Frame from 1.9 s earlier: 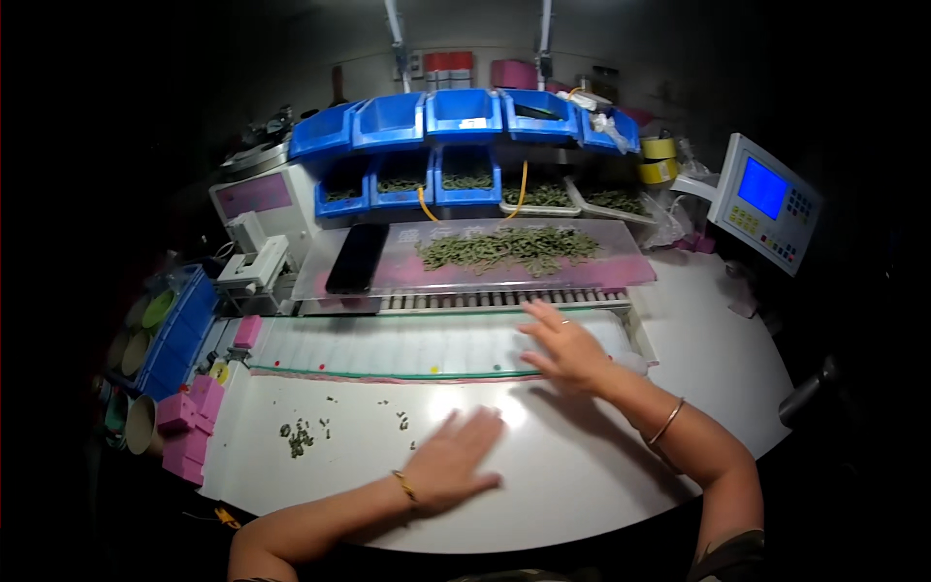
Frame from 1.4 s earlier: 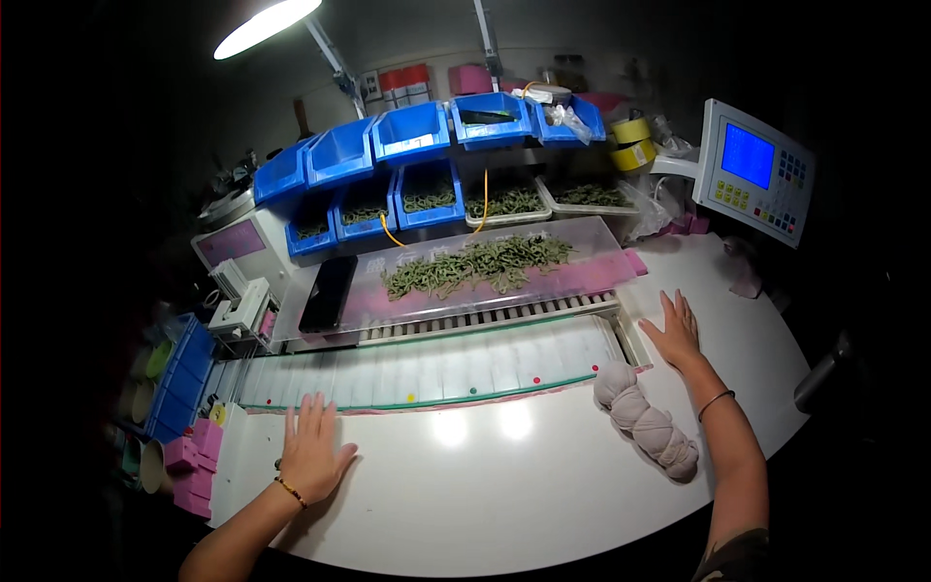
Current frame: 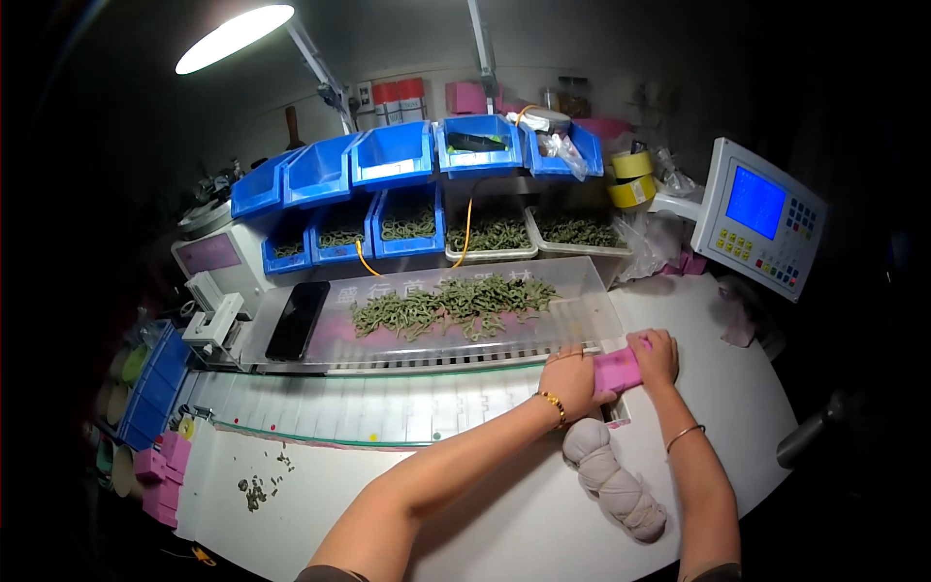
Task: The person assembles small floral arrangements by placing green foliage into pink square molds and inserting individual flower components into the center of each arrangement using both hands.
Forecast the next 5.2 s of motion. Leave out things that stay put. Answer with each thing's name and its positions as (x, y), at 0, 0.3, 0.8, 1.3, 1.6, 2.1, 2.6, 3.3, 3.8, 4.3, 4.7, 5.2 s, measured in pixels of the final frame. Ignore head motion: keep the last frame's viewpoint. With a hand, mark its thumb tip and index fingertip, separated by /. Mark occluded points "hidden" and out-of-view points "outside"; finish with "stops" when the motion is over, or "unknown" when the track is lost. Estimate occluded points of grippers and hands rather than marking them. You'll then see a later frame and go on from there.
pink square mold: (640, 351) (630, 390) (494, 458) (452, 510) (457, 532) (450, 552) (464, 558) (458, 561) (457, 557) (462, 556) (464, 549) (477, 572)
pink square mold: (623, 368) (609, 410) (452, 473) (391, 500) stops
pink square mold: (601, 374) (583, 415) (414, 472) (371, 485) stops
small green molded piece: hidden hidden hidden hidden hidden hidden (457, 548) (455, 549) (454, 549) (462, 555) (484, 541) (467, 474)
left hand: (608, 395)/(585, 363) (586, 442)/(573, 394) (421, 504)/(418, 447) (431, 532)/(417, 481) (447, 552)/(456, 525) (448, 561)/(464, 544) (440, 533)/(457, 529) (436, 536)/(452, 531) (438, 530)/(454, 530) (440, 528)/(444, 514) (447, 550)/(446, 538) (487, 552)/(481, 527)
right hand: (630, 340)/(636, 342) (617, 380)/(628, 372) (490, 489)/(485, 432) (459, 531)/(445, 501) (469, 559)/(457, 540) (467, 565)/(459, 554) outside (465, 570)/(449, 540) (458, 564)/(453, 551) (475, 575)/(469, 571) (486, 557)/(494, 560) (494, 460)/(488, 472)

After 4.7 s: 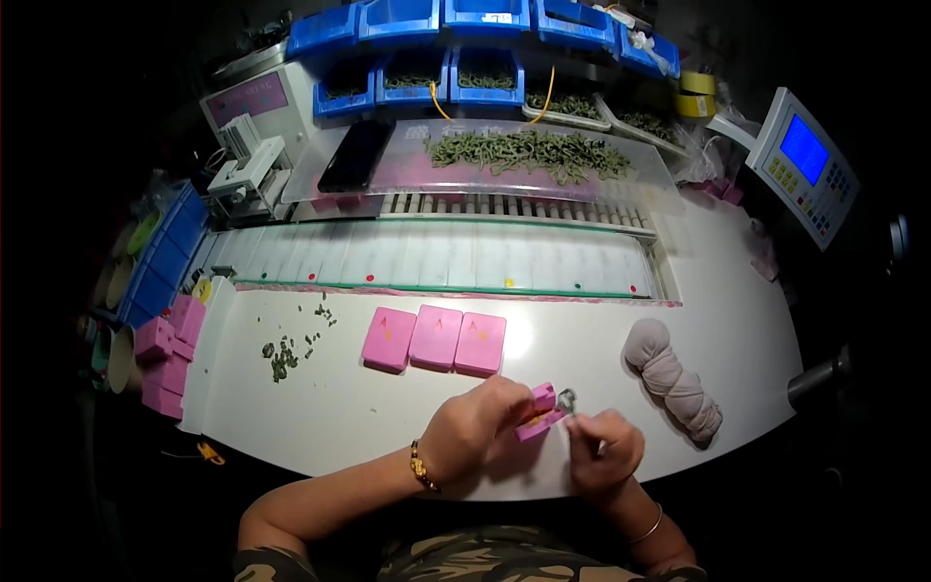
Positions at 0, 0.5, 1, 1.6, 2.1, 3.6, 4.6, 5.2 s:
pink square mold: (538, 413) (548, 444) (548, 444) (548, 444) (548, 444) (548, 444) (548, 444) (566, 452)
small green molded piece: (566, 400) (555, 318) (538, 336) (522, 339) (519, 344) (537, 329) (583, 134) hidden
left hand: (520, 415)/(527, 394) (565, 415)/(557, 387) (536, 332)/(535, 335) (516, 328)/(525, 347) (530, 346)/(534, 327) (525, 344)/(515, 309) (527, 341)/(523, 321) (548, 473)/(584, 426)
right hand: (562, 423)/(580, 421) (587, 302)/(577, 317) (546, 327)/(552, 331) (630, 313)/(632, 315) (538, 345)/(536, 340) (553, 334)/(554, 323) (586, 137)/(585, 134) (623, 406)/(620, 387)

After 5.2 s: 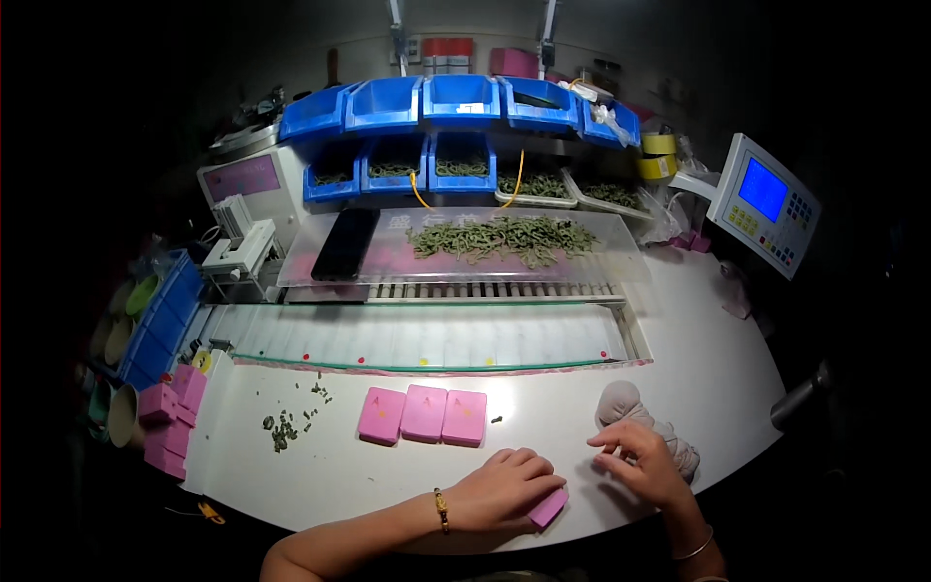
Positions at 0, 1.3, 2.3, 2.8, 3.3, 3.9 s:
pink square mold: (548, 506) (491, 435) (502, 416) (451, 405) (530, 431) (520, 417)
twisted beige cloth pouch: (650, 426) (650, 426) (555, 466) (612, 433) (642, 440) (642, 440)
left hand: (535, 526)/(564, 482) (460, 382)/(507, 405) (464, 394)/(483, 384) (402, 374)/(446, 384) (493, 415)/(499, 400) (520, 438)/(486, 408)
right hand: (598, 460)/(594, 444) (599, 440)/(623, 390) (547, 479)/(512, 455) (597, 441)/(585, 400) (529, 434)/(531, 404) (545, 399)/(551, 375)

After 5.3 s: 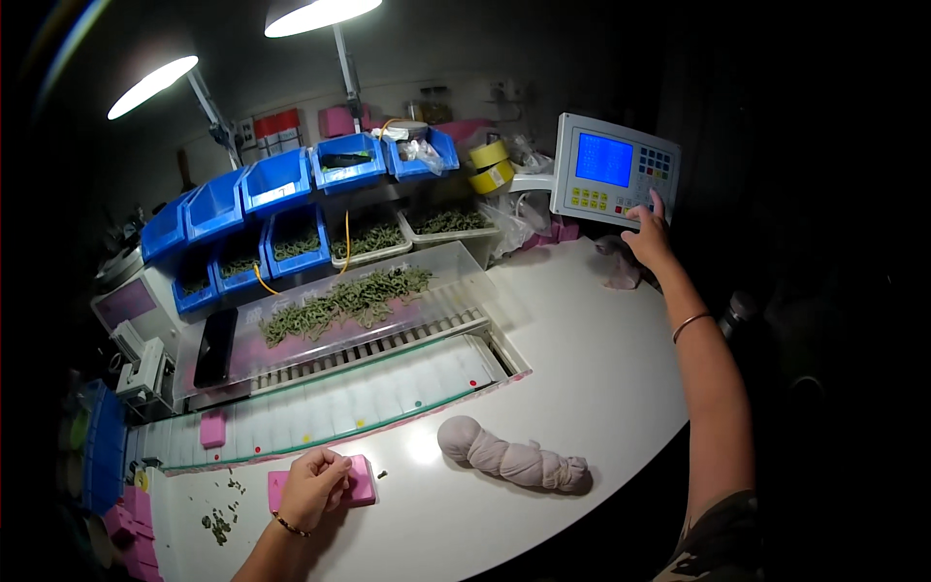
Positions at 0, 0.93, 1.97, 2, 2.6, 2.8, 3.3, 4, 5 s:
pink square mold: (358, 482) (358, 482) (358, 482) (358, 482) (383, 481) (403, 515) (393, 524) (379, 510) (362, 530)
left hand: (345, 460)/(341, 469) (339, 463)/(335, 470) (351, 506)/(336, 470) (354, 513)/(342, 472) (387, 513)/(359, 453) (403, 547)/(371, 488) (409, 545)/(378, 478) (380, 523)/(355, 471) (338, 488)/(348, 495)
right hand: (624, 234)/(630, 214) (619, 229)/(619, 220) (599, 226)/(600, 213) (587, 235)/(587, 221) (436, 459)/(425, 435) (420, 489)/(389, 478) (404, 546)/(378, 497) (403, 528)/(393, 493) (378, 532)/(357, 501)

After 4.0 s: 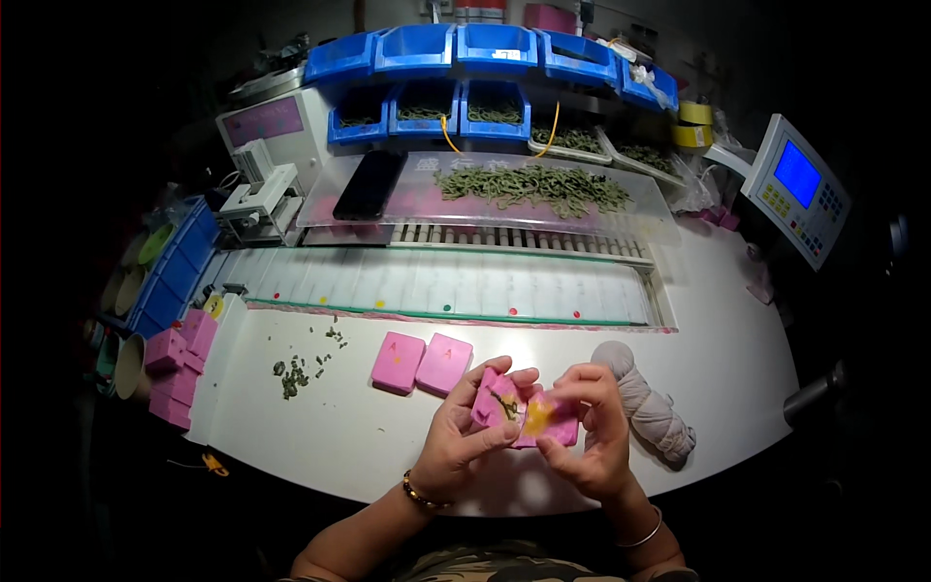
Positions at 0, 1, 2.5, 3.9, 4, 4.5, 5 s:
pink square mold: (524, 412) (489, 429) (518, 431) (499, 440) (494, 441) (496, 439) (504, 418)
small green molded piece: (506, 403) (492, 420) (535, 399) (549, 344) (554, 298) (581, 169) hidden
left hand: (518, 427)/(506, 360) (475, 373)/(485, 384) (532, 407)/(527, 399) (505, 390)/(502, 371) (500, 385)/(502, 372) (504, 384)/(509, 381) (483, 362)/(495, 379)
right hand: (536, 440)/(551, 397) (506, 437)/(514, 396) (550, 399)/(558, 401) (570, 345)/(571, 338) (572, 294)/(575, 291) (584, 168)/(582, 167) (517, 462)/(502, 429)

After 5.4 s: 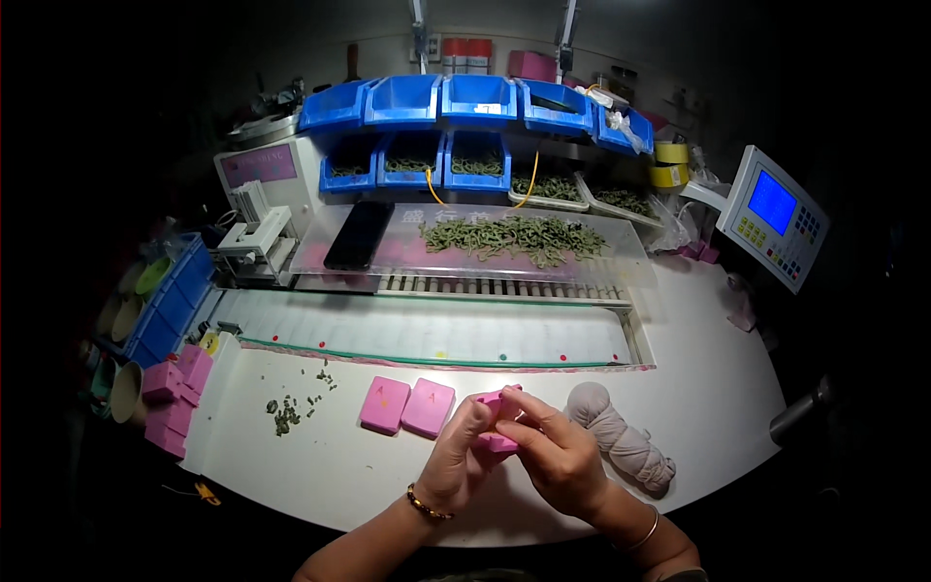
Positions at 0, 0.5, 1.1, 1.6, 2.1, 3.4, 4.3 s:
pink square mold: (496, 423) (477, 428) (493, 436) (486, 404) (459, 404) (455, 409) (322, 308)
pink square mold: (428, 407) (428, 407) (428, 407) (428, 407) (428, 407) (428, 407) (468, 387)
twisted beige cloth pouch: (623, 439) (623, 439) (607, 409) (546, 457) (588, 420) (609, 437) (609, 437)
left hand: (475, 395)/(507, 402) (455, 376)/(482, 399) (472, 387)/(500, 403) (472, 387)/(480, 399) (436, 370)/(461, 376) (456, 443)/(474, 396) (444, 351)/(467, 362)
right hand: (514, 443)/(503, 424) (552, 465)/(531, 441) (598, 429)/(587, 391) (541, 476)/(511, 455) (587, 438)/(576, 396) (492, 396)/(480, 371) (478, 424)/(484, 344)

